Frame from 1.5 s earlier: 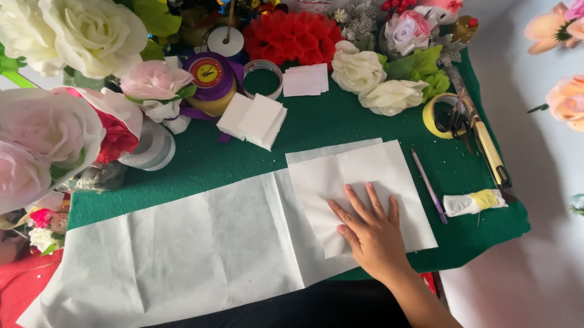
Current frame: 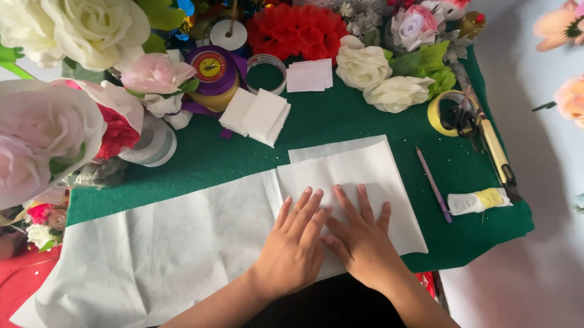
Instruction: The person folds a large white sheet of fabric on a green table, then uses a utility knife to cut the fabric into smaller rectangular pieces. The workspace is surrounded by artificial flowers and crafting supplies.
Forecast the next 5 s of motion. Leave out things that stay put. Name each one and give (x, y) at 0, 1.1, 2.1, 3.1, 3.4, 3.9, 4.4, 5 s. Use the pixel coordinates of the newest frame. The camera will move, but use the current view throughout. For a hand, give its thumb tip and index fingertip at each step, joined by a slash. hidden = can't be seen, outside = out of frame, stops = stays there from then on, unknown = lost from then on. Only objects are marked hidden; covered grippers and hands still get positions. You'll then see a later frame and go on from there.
long white fabric sheet: (219, 244) (221, 244) (228, 242) (227, 235) stops
left hand: (321, 242)/(324, 208) (333, 258)/(319, 211) (296, 235)/(291, 205) (323, 244)/(319, 207) (334, 255)/(320, 205) (335, 257)/(327, 207) (333, 266)/(326, 210) (332, 258)/(323, 206)
right hand: (325, 238)/(317, 212) (370, 188)/(379, 156) (376, 224)/(357, 185) (380, 197)/(387, 164) (379, 197)/(387, 163) (377, 200)/(382, 164) (376, 204)/(381, 166) (376, 205)/(384, 166)

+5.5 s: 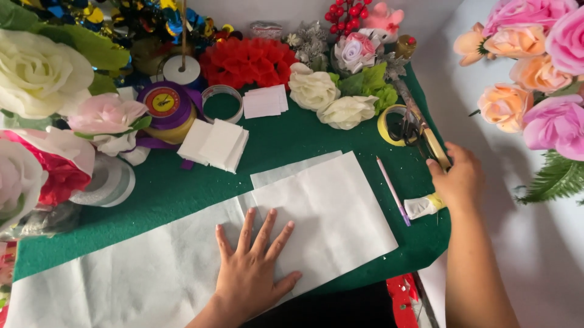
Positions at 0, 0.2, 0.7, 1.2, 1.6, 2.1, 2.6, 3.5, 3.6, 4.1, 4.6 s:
yellow utility knife: (436, 149) (435, 146) (499, 186) (482, 179) (497, 182) (499, 193) (523, 226) (420, 291) (421, 291) (417, 287) (404, 264)
left hand: (303, 275)/(292, 223) (304, 274)/(294, 223) (303, 266)/(291, 225) (302, 255)/(310, 228) (303, 256)/(310, 228) (305, 252)/(299, 216) (389, 259)/(392, 212) (389, 256)/(396, 218) (390, 255)/(396, 216) (383, 257)/(394, 218) (383, 257)/(395, 221)
right hand: (435, 161)/(447, 145) (443, 160)/(443, 147) (482, 207)/(486, 184) (490, 186)/(450, 202) (502, 196)/(452, 205) (483, 214)/(453, 206) (524, 237)/(482, 246) (431, 312)/(433, 303) (432, 313)/(435, 302) (422, 310)/(428, 301) (405, 281)/(412, 276)

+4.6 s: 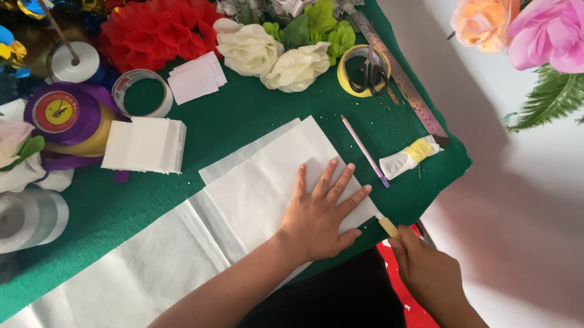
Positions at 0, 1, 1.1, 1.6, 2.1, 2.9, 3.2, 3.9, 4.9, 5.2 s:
yellow utility knife: (391, 229) (398, 231) (398, 229) (387, 226) (379, 221) (382, 216) (381, 215) (381, 215) (386, 212) (387, 212)
left hand: (362, 233)/(370, 190) (360, 233)/(373, 197) (360, 234)/(374, 195) (343, 214)/(342, 188) (353, 206)/(342, 159) (355, 205)/(340, 159) (354, 206)/(341, 159) (355, 210)/(342, 156) (358, 209)/(330, 149) (358, 210)/(325, 148)
right hand: (393, 245)/(401, 238) (397, 240)/(408, 247) (398, 241)/(409, 247) (387, 238)/(399, 242) (376, 229)/(389, 235) (379, 223)/(392, 232) (379, 223)/(390, 230) (378, 223)/(388, 230) (386, 224)/(396, 230) (385, 224)/(395, 230)

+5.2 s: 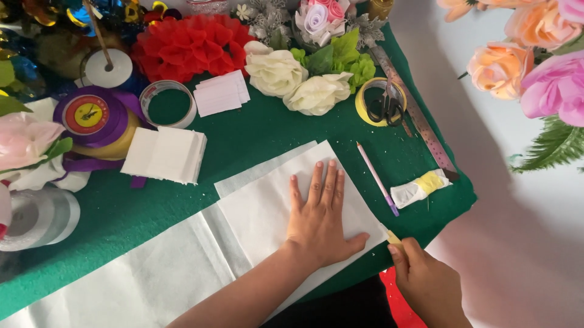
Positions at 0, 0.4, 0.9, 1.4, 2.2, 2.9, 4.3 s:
yellow utility knife: (394, 239) (389, 230) (389, 228) (382, 217) (366, 202) (376, 208) (365, 188)
left hand: (368, 235)/(341, 172) (368, 235)/(340, 172) (369, 235)/(339, 171) (367, 235)/(339, 171) (366, 226)/(336, 171) (368, 236)/(338, 171) (348, 218)/(332, 170)
right hand: (393, 251)/(402, 258) (390, 243)/(399, 247) (391, 242)/(399, 244) (388, 232)/(396, 236) (365, 211)/(381, 217) (379, 222)/(392, 227) (369, 200)/(385, 206)

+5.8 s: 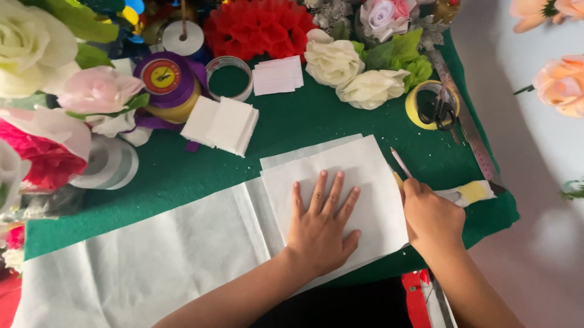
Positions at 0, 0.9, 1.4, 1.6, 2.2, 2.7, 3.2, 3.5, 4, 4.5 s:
left hand: (361, 234)/(358, 189) (366, 237)/(359, 190) (367, 239)/(356, 190) (376, 222)/(359, 194) (377, 184)/(372, 167) (388, 185)/(374, 165) (387, 186)/(374, 168) (389, 191)/(374, 160) (389, 191)/(376, 151) (387, 191)/(375, 151)
right hand: (412, 199)/(417, 199) (413, 200)/(417, 198) (414, 199)/(417, 199) (409, 194)/(411, 199) (413, 194)/(417, 199) (401, 190)/(414, 198) (401, 193)/(416, 197) (401, 192)/(416, 196) (399, 185)/(414, 194) (397, 181)/(412, 191)

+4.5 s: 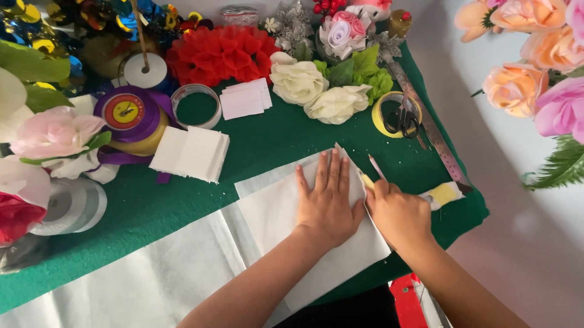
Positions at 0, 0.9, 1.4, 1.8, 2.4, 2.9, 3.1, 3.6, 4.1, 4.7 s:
yellow utility knife: (368, 181) (374, 183) (378, 185) (406, 174) (455, 213) (386, 202) (412, 202) (468, 199) (466, 193) (417, 213)
rectangular white fabric piece: hidden hidden hidden (319, 227) (319, 227) (316, 227) (342, 203) (390, 202) (388, 203) (342, 243)
left hand: (360, 202)/(345, 163) (359, 203)/(346, 163) (358, 203)/(345, 163) (359, 202)/(344, 163) (333, 187)/(336, 155) (267, 298)/(262, 262) (264, 317)/(261, 267) (212, 289)/(208, 274) (285, 275)/(280, 254) (285, 280)/(282, 285)
right hand: (369, 190)/(384, 199) (375, 194)/(395, 202) (379, 198)/(399, 204) (403, 190)/(423, 199) (439, 225)/(449, 224) (361, 225)/(389, 209) (389, 216)/(404, 222) (442, 204)/(460, 212) (443, 203)/(453, 190) (399, 219)/(407, 210)

